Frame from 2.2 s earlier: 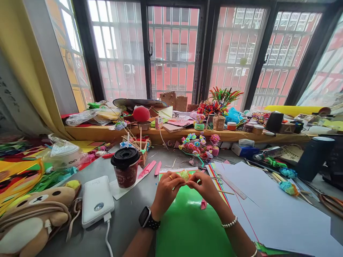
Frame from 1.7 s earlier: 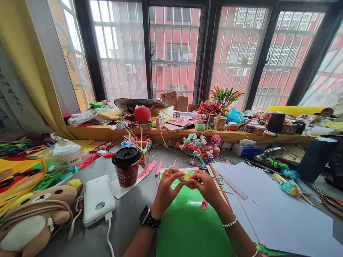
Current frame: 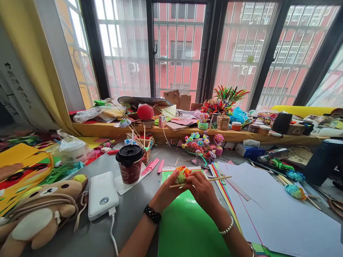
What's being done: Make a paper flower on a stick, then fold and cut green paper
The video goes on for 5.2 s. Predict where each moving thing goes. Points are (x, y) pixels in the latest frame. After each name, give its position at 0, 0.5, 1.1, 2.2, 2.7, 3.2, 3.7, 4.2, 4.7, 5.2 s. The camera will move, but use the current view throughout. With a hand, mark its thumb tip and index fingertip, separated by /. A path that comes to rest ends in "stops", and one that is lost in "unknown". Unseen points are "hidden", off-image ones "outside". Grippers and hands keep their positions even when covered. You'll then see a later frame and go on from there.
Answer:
multicolored paper flower: (183, 176) (183, 177) (179, 173) (179, 176) (189, 182) (188, 178) (188, 194) (188, 186) (188, 184) (188, 183)
left hand: (178, 170)/(186, 167) (181, 171)/(185, 168) (175, 168)/(180, 162) (183, 173)/(183, 176) (190, 182)/(187, 170) (186, 179)/(188, 180) (187, 184)/(187, 185) (187, 180)/(186, 180) (187, 179)/(187, 180) (187, 179)/(186, 177)
right hand: (186, 183)/(185, 184) (188, 181)/(186, 186) (189, 180)/(191, 180) (187, 184)/(187, 184) (195, 174)/(197, 180) (188, 182)/(189, 183) (189, 184)/(183, 181) (192, 180)/(186, 177) stops

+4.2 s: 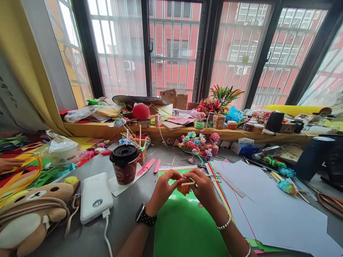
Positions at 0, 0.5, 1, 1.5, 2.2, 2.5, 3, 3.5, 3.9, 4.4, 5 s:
multicolored paper flower: (184, 186) (184, 184) (184, 183) (184, 185) (183, 185) (184, 185) (184, 191) (186, 196) (188, 198) (188, 204) (187, 204)
left hand: (184, 180)/(182, 180) (183, 179)/(184, 180) (183, 179)/(182, 177) (182, 180)/(180, 179) (182, 180)/(182, 178) (183, 180)/(181, 179) (183, 181)/(183, 182) (186, 186)/(183, 185) (184, 189)/(182, 186) (185, 193)/(183, 188) (185, 189)/(183, 187)
right hand: (188, 180)/(183, 177) (187, 179)/(183, 175) (187, 179)/(182, 175) (185, 180)/(182, 177) (186, 180)/(182, 176) (185, 180)/(182, 177) (185, 182)/(183, 180) (184, 182)/(186, 183) (182, 184)/(187, 184) (184, 190)/(189, 189) (186, 189)/(189, 187)

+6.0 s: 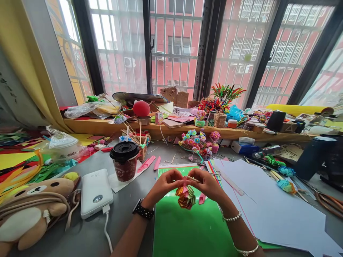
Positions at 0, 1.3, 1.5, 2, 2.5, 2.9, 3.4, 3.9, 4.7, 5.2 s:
multicolored paper flower: (186, 196) (184, 194) (184, 195) (184, 192) (185, 192) (186, 184) (187, 185) (184, 185) (185, 188) (185, 192)
left hand: (185, 182)/(182, 182) (184, 183)/(181, 183) (183, 184)/(181, 184) (183, 182)/(180, 181) (183, 182)/(181, 180) (185, 180)/(187, 174) (188, 181)/(189, 178) (184, 179)/(182, 175) (184, 180)/(184, 179) (185, 181)/(184, 181)
right hand: (186, 182)/(189, 183) (186, 185)/(188, 184) (185, 185)/(189, 185) (185, 182)/(191, 185) (185, 181)/(187, 182) (189, 175)/(189, 175) (188, 176)/(191, 177) (187, 179)/(189, 179) stops

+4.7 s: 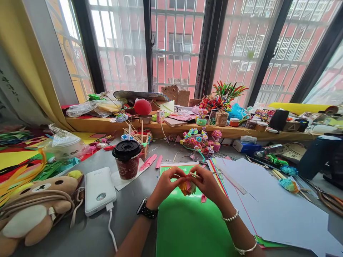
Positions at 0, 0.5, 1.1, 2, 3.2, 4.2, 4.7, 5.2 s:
multicolored paper flower: (188, 186) (187, 190) (187, 190) (188, 188) (184, 179) (186, 174) (186, 175) (183, 172)
left hand: (187, 178)/(186, 177) (187, 180)/(186, 179) (186, 180)/(184, 178) (186, 177)/(181, 172) (192, 183)/(190, 172) (193, 181)/(190, 166) (192, 180)/(190, 167) (189, 178)/(187, 166)
right hand: (188, 177)/(190, 177) (189, 178)/(190, 179) (187, 179)/(187, 181) (189, 178)/(188, 179) (191, 174)/(187, 171) stops

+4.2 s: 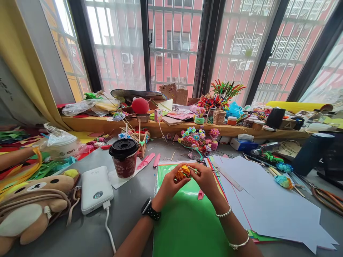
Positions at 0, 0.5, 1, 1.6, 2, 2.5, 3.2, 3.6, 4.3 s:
multicolored paper flower: (183, 173) (183, 173) (180, 171) (177, 174) (175, 174) (173, 172) (177, 168) (173, 166) (172, 167)
thin wooden stick: (200, 173) (201, 174) (199, 174) (201, 177) (193, 181) (191, 182) (197, 180) (192, 186) (191, 186)
left hand: (190, 179)/(187, 165) (189, 178)/(187, 165) (186, 176)/(184, 164) (170, 162)/(181, 162) (171, 162)/(177, 170) (169, 161)/(175, 166) (174, 163)/(176, 159) (179, 167)/(176, 159) (180, 166)/(177, 160)
right hand: (191, 171)/(185, 166) (191, 170)/(185, 168) (189, 171)/(184, 168) (189, 172)/(182, 165) (186, 182)/(175, 166) (185, 182)/(175, 165) (188, 171)/(185, 172) (184, 175)/(183, 176) (183, 175)/(180, 175)

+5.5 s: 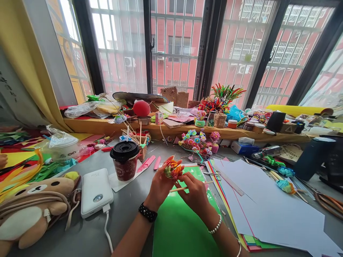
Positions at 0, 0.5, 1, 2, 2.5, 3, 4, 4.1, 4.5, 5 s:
multicolored paper flower: (173, 169) (171, 173) (173, 180) (172, 179) (176, 174) (177, 174) (179, 176) (178, 175) (184, 169) (183, 171)
thin wooden stick: (191, 186) (191, 184) (195, 181) (192, 181) (194, 177) (197, 181) (198, 185) (198, 184) (214, 181) (213, 179)
left hand: (167, 165)/(172, 156) (167, 165)/(172, 159) (172, 165)/(180, 174) (170, 164)/(174, 170) (168, 163)/(178, 165) (175, 166)/(176, 167) (178, 168)/(180, 168) (178, 167)/(180, 170) (179, 174)/(179, 168) (182, 178)/(184, 176)
right hand: (177, 184)/(177, 182) (179, 179)/(177, 176) (179, 186)/(188, 183) (174, 190)/(183, 183) (181, 178)/(185, 178) (181, 180)/(183, 181) (179, 185)/(183, 183) (179, 183)/(182, 182) (186, 175)/(187, 177) (185, 176)/(184, 179)

